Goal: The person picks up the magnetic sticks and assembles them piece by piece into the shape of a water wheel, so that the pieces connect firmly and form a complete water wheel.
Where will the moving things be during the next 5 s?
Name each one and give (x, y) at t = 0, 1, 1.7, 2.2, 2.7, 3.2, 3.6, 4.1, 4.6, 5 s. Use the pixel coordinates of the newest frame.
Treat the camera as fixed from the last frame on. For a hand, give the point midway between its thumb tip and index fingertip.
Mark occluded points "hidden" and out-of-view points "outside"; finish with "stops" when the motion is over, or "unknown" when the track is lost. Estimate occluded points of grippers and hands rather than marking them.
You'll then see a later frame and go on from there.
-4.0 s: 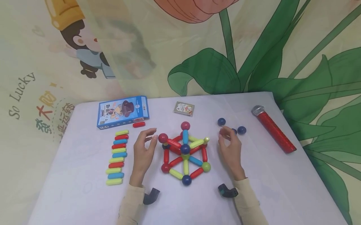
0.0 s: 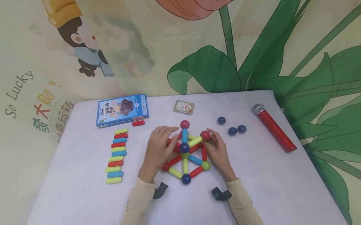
magnetic stick wheel assembly: (185, 155) (185, 155) (184, 149) (181, 144) stops
red magnetic ball: (206, 136) (207, 136) (202, 127) (194, 119) (185, 117) stops
red magnetic stick: (138, 123) (138, 123) (147, 124) (158, 135) (154, 133) (194, 131) (193, 136) stops
yellow-green magnetic stick: (121, 131) (121, 131) (121, 131) (121, 131) (121, 131) (121, 131) (121, 131) (122, 130) (122, 125) (172, 126)
left hand: (177, 133) (155, 126) (147, 124) (157, 136) (153, 133) (162, 129) (110, 124) (116, 128) (118, 124) (166, 127)
right hand: (204, 136) (205, 138) (199, 132) (203, 138) (198, 129) (198, 128) (199, 133) (205, 133) (211, 132) (200, 127)

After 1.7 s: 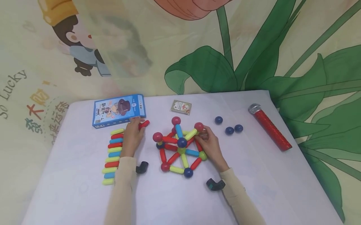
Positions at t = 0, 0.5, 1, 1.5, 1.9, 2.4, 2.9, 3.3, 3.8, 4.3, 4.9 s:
red magnetic ball: (199, 127) (191, 119) (183, 117) stops
red magnetic stick: (144, 124) (156, 135) (153, 133) (192, 130) (191, 136) stops
yellow-green magnetic stick: (117, 131) (117, 131) (117, 131) (117, 131) (117, 131) (119, 131) (119, 125) (170, 126) (205, 125) (200, 134) (200, 135)
left hand: (144, 124) (155, 136) (151, 133) (160, 129) (107, 124) (113, 128) (115, 125) (164, 127) (156, 123) (138, 127) (160, 132)
right hand: (197, 132) (201, 138) (196, 129) (196, 128) (197, 133) (203, 132) (208, 132) (198, 127) (205, 124) (200, 132) (222, 131)

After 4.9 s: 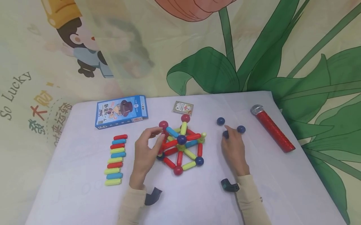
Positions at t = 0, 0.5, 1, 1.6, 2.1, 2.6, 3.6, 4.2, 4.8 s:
dark blue magnetic ball: (227, 134) (206, 131) stops
red magnetic stick: (121, 137) (121, 137) (121, 137) (121, 137) (124, 134) (153, 134) (161, 137) stops
light blue magnetic stick: (119, 142) (119, 142) (119, 142) (119, 142) (119, 142) (119, 142) hidden (119, 139) (169, 116)
left hand: (162, 133) (197, 137) (196, 137) (117, 131) (124, 134) (152, 128) (129, 126) (116, 136) (167, 114)
right hand: (224, 132) (207, 128) (205, 129) (206, 140) stops

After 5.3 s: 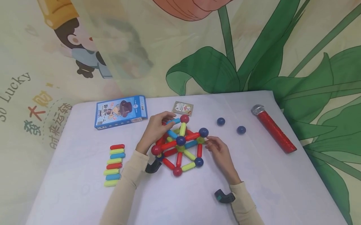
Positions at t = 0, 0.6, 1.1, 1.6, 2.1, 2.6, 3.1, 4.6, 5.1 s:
magnetic stick wheel assembly: (180, 146) (180, 146) (180, 146) (180, 146) (180, 146) (181, 149) (181, 154) stops
red magnetic ball: (184, 119) (184, 119) (184, 119) (184, 119) (184, 119) (176, 122) (169, 130) stops
dark blue magnetic ball: (204, 133) (204, 133) (204, 133) (204, 133) (204, 133) (199, 128) (192, 127) stops
red magnetic stick: (160, 141) (160, 141) (160, 141) (160, 141) (160, 141) (160, 149) (166, 165) stops
light blue magnetic stick: (174, 121) (173, 122) (173, 122) (173, 122) (172, 124) (170, 126) (166, 143) (166, 142) (164, 141)
red magnetic stick: (117, 147) (118, 147) (118, 147) (122, 133) (178, 120) (169, 131) (166, 133) (180, 128) (180, 128)
left hand: (174, 120) (131, 125) (114, 143) (122, 131) (176, 118) (168, 129) (166, 130) (163, 132) (163, 136)
right hand: (206, 141) (206, 142) (206, 141) (206, 142) (207, 138) (197, 136) (191, 136) stops

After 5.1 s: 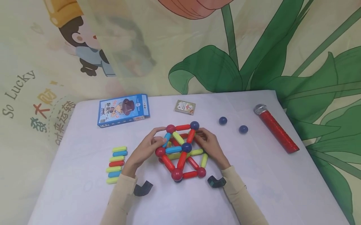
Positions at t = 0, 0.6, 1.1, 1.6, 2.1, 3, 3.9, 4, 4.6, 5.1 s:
red magnetic ball: (170, 129) (170, 129) (169, 129) (160, 156) (172, 167) stops
red magnetic stick: (191, 136) (191, 136) (190, 135) (169, 134) (170, 143) stops
dark blue magnetic ball: (195, 126) (195, 126) (193, 124) (158, 131) (157, 145) stops
red magnetic stick: (168, 163) (168, 163) (168, 163) (195, 156) (204, 151) stops
light blue magnetic stick: (166, 139) (166, 140) (165, 141) (173, 160) (186, 165) stops
red magnetic stick: (182, 128) (182, 128) (181, 127) (159, 143) (164, 156) stops
left hand: (166, 135) (160, 137) (169, 137) (162, 163) (155, 156) (159, 152) (160, 148) (161, 148) (160, 149) (158, 154)
right hand: (194, 134) (196, 134) (204, 145) (198, 118) (203, 146) (200, 146) (197, 146) (197, 145) (197, 146) (201, 147)

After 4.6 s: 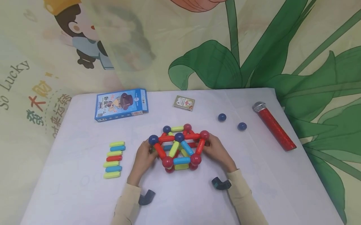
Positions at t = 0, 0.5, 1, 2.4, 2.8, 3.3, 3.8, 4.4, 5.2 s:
magnetic stick wheel assembly: (179, 148) (180, 148) (179, 147) (180, 143) (180, 140) (178, 136) (179, 145) (179, 149) (179, 149)
red magnetic stick: (166, 139) (167, 139) (166, 137) (167, 134) (167, 139) (165, 143) (166, 159) (166, 168) (166, 167)
yellow-green magnetic stick: hidden hidden hidden hidden hidden (153, 134) (152, 147) (152, 155) (152, 155)
dark blue magnetic ball: (153, 140) (154, 140) (153, 139) (154, 135) (153, 140) (150, 143) (151, 160) (151, 169) (151, 168)
red magnetic stick: (160, 151) (161, 151) (160, 151) (160, 147) (160, 151) (158, 153) (160, 165) hidden hidden
left hand: (159, 145) (156, 150) (158, 147) (158, 139) (159, 131) (158, 123) (160, 133) (150, 143) (157, 141)
right hand: (196, 143) (200, 144) (199, 143) (196, 134) (195, 127) (195, 121) (194, 128) (203, 137) (195, 136)

